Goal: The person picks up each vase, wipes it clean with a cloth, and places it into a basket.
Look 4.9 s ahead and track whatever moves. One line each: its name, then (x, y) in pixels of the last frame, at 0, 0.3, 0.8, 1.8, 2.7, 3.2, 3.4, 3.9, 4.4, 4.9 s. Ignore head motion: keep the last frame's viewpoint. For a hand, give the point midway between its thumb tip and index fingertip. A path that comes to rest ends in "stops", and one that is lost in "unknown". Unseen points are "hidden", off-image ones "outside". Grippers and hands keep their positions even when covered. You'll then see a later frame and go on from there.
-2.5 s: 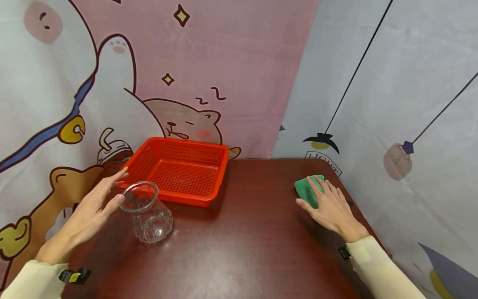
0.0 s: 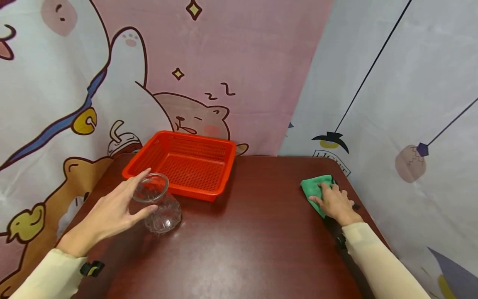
green cloth: (316, 191) (317, 190) (311, 191) (274, 189) (234, 201) (206, 207) (198, 210) (192, 199) (181, 201) (178, 208)
right hand: (322, 190) (322, 189) (318, 188) (281, 188) (240, 200) (213, 208) (204, 211) (199, 200) (187, 199) (183, 208)

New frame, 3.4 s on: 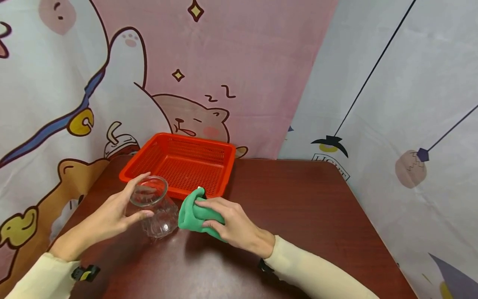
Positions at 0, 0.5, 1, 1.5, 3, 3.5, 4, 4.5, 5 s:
green cloth: (197, 214) (191, 203) (180, 205) (176, 212) (186, 223) (180, 218) (173, 210) (175, 204) (174, 206)
right hand: (204, 215) (198, 204) (186, 203) (181, 212) (187, 223) (184, 215) (177, 207) (179, 199) (177, 203)

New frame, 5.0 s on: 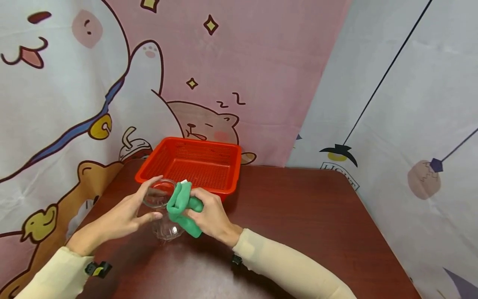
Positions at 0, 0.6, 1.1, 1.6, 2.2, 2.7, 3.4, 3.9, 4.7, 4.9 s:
green cloth: (184, 208) (185, 214) (191, 222) (194, 226) (193, 227) (193, 226) (190, 223) (185, 216) (183, 209) (183, 208)
right hand: (188, 205) (189, 214) (195, 222) (199, 227) (197, 223) (197, 223) (195, 220) (191, 212) (189, 204) (189, 204)

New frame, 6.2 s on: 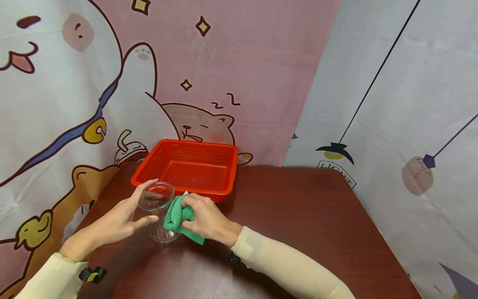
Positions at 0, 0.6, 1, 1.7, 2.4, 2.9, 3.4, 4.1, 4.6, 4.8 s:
green cloth: (180, 218) (187, 227) (190, 231) (189, 230) (189, 230) (188, 230) (184, 225) (180, 215) (181, 212) (180, 210)
right hand: (186, 217) (193, 227) (195, 231) (194, 228) (193, 228) (191, 226) (189, 219) (183, 208) (185, 205) (185, 203)

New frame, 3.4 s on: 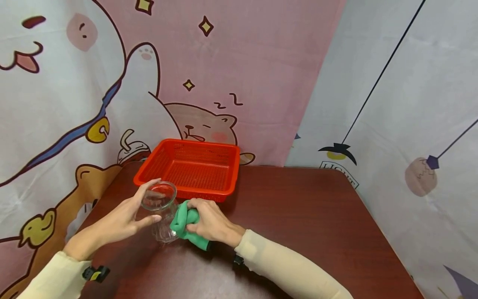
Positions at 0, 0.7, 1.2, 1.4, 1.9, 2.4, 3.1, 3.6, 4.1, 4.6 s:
green cloth: (186, 224) (182, 215) (183, 212) (183, 210) (181, 211) (182, 213) (185, 222) (190, 228) stops
right hand: (191, 219) (185, 207) (187, 204) (188, 202) (186, 206) (186, 210) (190, 219) (196, 227) (199, 233) (198, 235)

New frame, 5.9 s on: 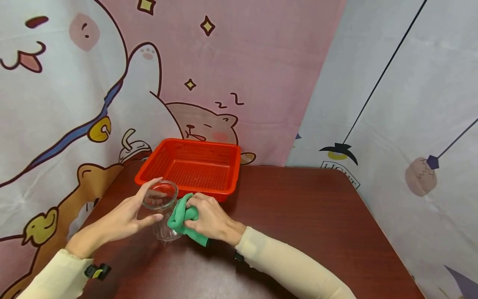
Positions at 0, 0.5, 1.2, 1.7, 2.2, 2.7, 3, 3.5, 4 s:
green cloth: (184, 219) (183, 211) (197, 203) (203, 202) (207, 203) (205, 207) (198, 208) (189, 211) (187, 214)
right hand: (190, 216) (189, 207) (201, 200) (208, 198) (212, 201) (208, 205) (201, 205) (193, 204) (190, 210)

